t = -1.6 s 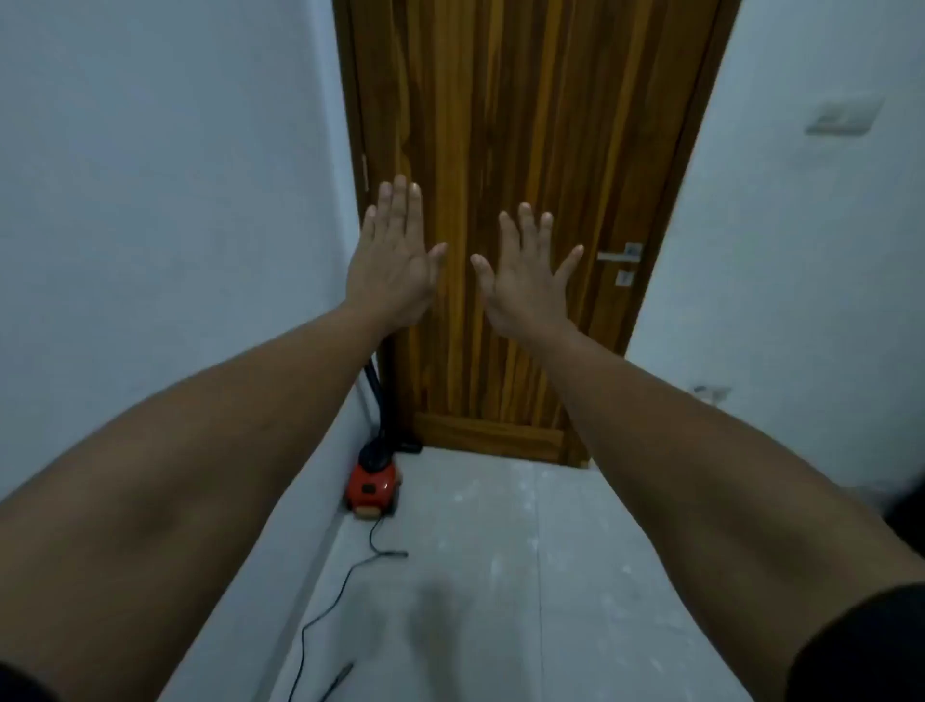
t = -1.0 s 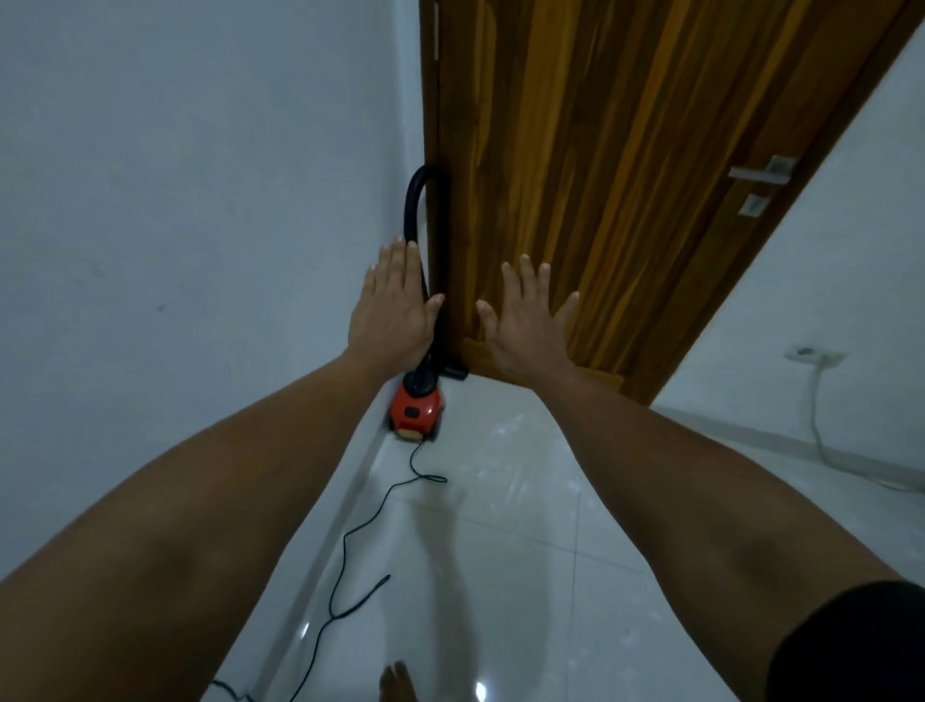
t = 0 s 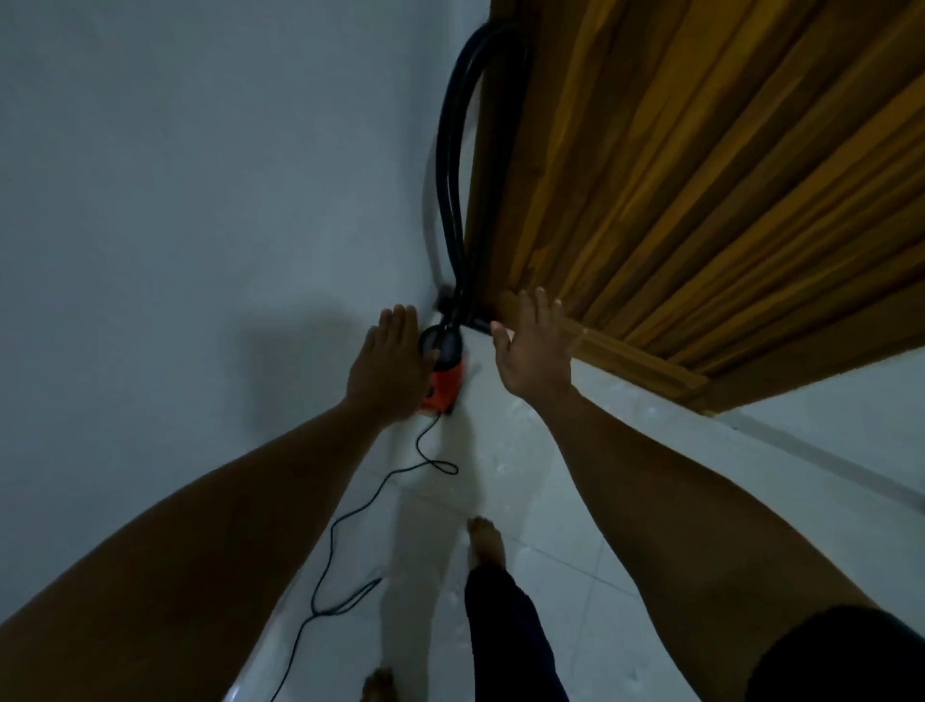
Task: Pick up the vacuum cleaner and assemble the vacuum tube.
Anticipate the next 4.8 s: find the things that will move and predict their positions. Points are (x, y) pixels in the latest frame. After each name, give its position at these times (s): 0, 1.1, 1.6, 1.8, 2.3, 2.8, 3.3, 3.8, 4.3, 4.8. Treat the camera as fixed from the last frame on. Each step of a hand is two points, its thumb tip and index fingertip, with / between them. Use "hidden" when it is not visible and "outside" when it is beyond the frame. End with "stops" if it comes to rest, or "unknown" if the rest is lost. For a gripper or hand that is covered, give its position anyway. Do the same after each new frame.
red and black vacuum cleaner body: (442, 376) hidden hidden hidden (369, 505) outside outside outside outside outside
black vacuum tube with floor nozzle: (488, 195) (477, 249) (476, 277) (476, 293) (474, 359) (496, 608) outside outside outside outside
right hand: (499, 321)/(525, 293) (468, 262)/(480, 251) unknown

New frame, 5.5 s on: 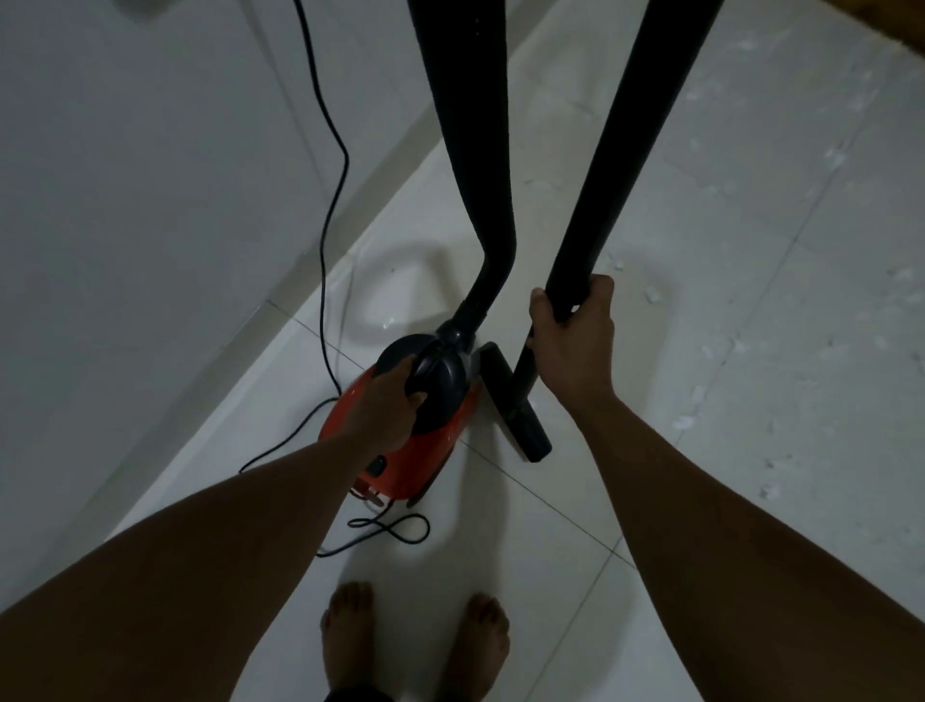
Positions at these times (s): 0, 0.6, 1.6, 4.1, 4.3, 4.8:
black vacuum tube with floor nozzle: (584, 246) (589, 261) (593, 265) hidden hidden hidden
left hand: (420, 389)/(416, 354) (424, 382)/(420, 352) (417, 411)/(368, 400) unknown
right hand: (538, 290)/(566, 288) (549, 285)/(577, 285) (554, 284)/(582, 286) (376, 394)/(395, 429) (393, 432)/(390, 438) (279, 271)/(312, 340)

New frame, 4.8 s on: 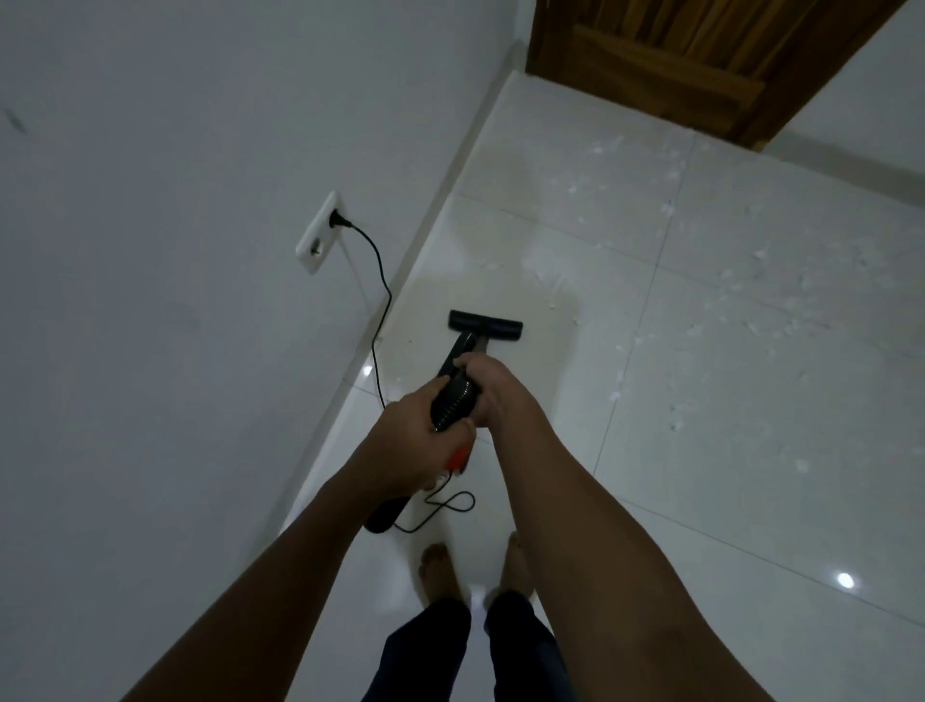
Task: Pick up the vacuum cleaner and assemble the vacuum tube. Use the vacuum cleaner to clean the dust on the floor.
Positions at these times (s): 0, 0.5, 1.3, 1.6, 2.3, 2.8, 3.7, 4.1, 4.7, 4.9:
black vacuum tube with floor nozzle: (468, 371) (468, 320) (504, 220) (507, 200) (525, 207) (581, 152) (626, 103) (634, 90) (601, 109) (592, 118)
left hand: (470, 418)/(472, 396) (466, 373)/(454, 337) (500, 273)/(494, 245) (492, 249)/(487, 233) (507, 252)/(505, 238) (567, 187)/(558, 177) (622, 137)/(614, 124) (634, 122)/(625, 112) (602, 147)/(592, 136) (596, 150)/(584, 141)
right hand: (451, 368)/(450, 382) (451, 341)/(448, 357) (484, 266)/(495, 262) (490, 241)/(500, 239) (509, 240)/(510, 237) (565, 186)/(572, 188) (613, 135)/(611, 140) (624, 118)/(621, 117) (583, 153)/(585, 152) (577, 156)/(576, 159)

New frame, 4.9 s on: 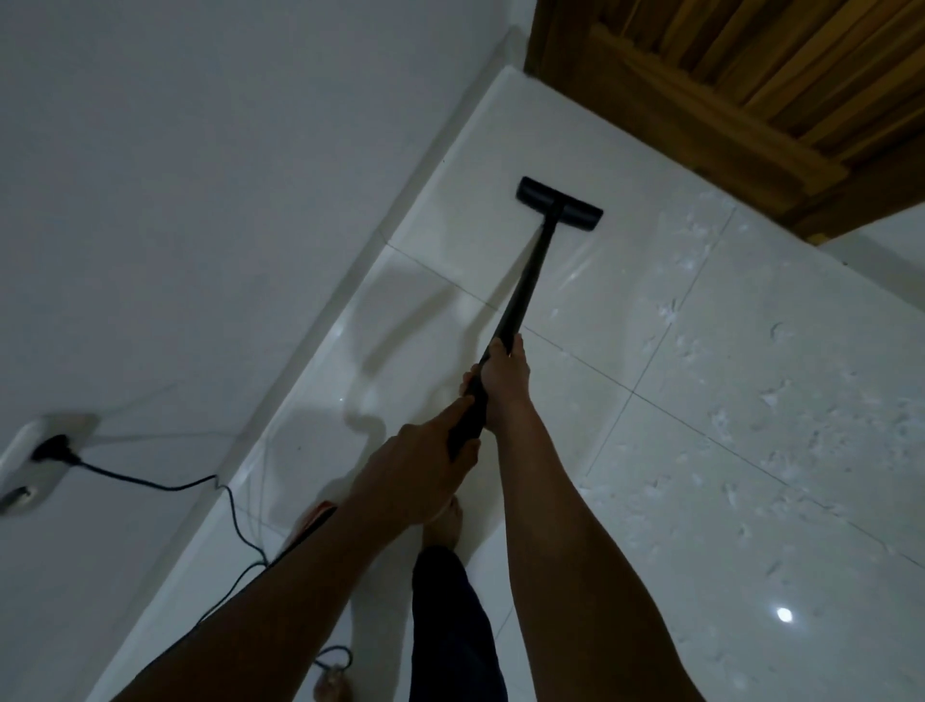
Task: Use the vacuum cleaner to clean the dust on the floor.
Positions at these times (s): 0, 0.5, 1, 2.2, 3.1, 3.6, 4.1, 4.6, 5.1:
black vacuum tube with floor nozzle: (515, 313) (533, 281) (528, 314) (346, 576) outside outside outside outside outside
left hand: (475, 432)/(472, 386) (499, 391)/(495, 353) (480, 459)/(479, 410) outside outside outside outside outside outside
right hand: (492, 348)/(499, 336) (514, 316)/(523, 306) (504, 358)/(516, 340) (334, 573)/(363, 537) outside outside outside outside outside

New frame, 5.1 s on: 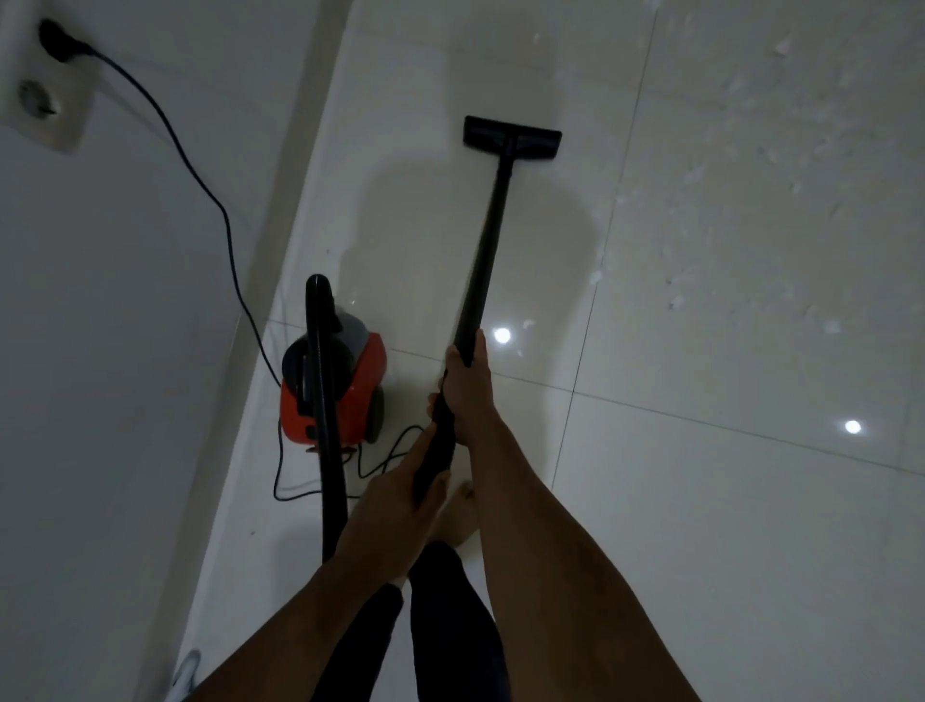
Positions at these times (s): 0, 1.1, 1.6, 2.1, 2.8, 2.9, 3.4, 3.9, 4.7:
black vacuum tube with floor nozzle: (477, 290) (554, 60) outside outside outside outside outside outside (593, 393)
left hand: (448, 468)/(438, 413) (534, 175)/(529, 146) (576, 37)/outside outside outside outside outside (563, 99)/(558, 56) (584, 609)/(573, 531)
right hand: (447, 351)/(476, 332) (524, 138)/(541, 131) (557, 43)/(566, 37) outside outside outside outside (564, 36)/(586, 34) (557, 430)/(579, 402)

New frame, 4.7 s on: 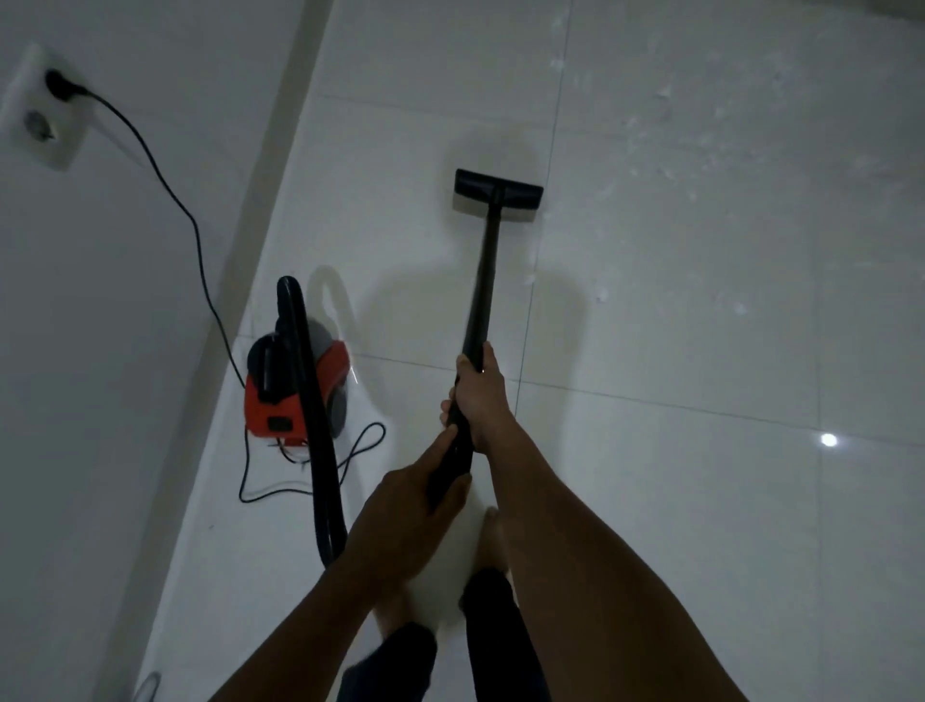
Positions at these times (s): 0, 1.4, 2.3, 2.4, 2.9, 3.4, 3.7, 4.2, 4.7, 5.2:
black vacuum tube with floor nozzle: (478, 318) (457, 467) (504, 246) (503, 219) (508, 114) outside outside outside outside outside
left hand: (466, 472)/(459, 418) (430, 653)/(426, 586) (496, 361)/(492, 321) (493, 324)/(491, 284) (501, 182)/(504, 169) (542, 55)/(538, 35) (565, 0)/outside outside outside (543, 4)/outside
right hand: (462, 363)/(485, 347) (446, 504)/(467, 478) (490, 296)/(505, 286) (489, 270)/(503, 262) (495, 170)/(504, 169) (528, 64)/(536, 65) (547, 21)/(553, 21) outside outside (527, 10)/(535, 10)

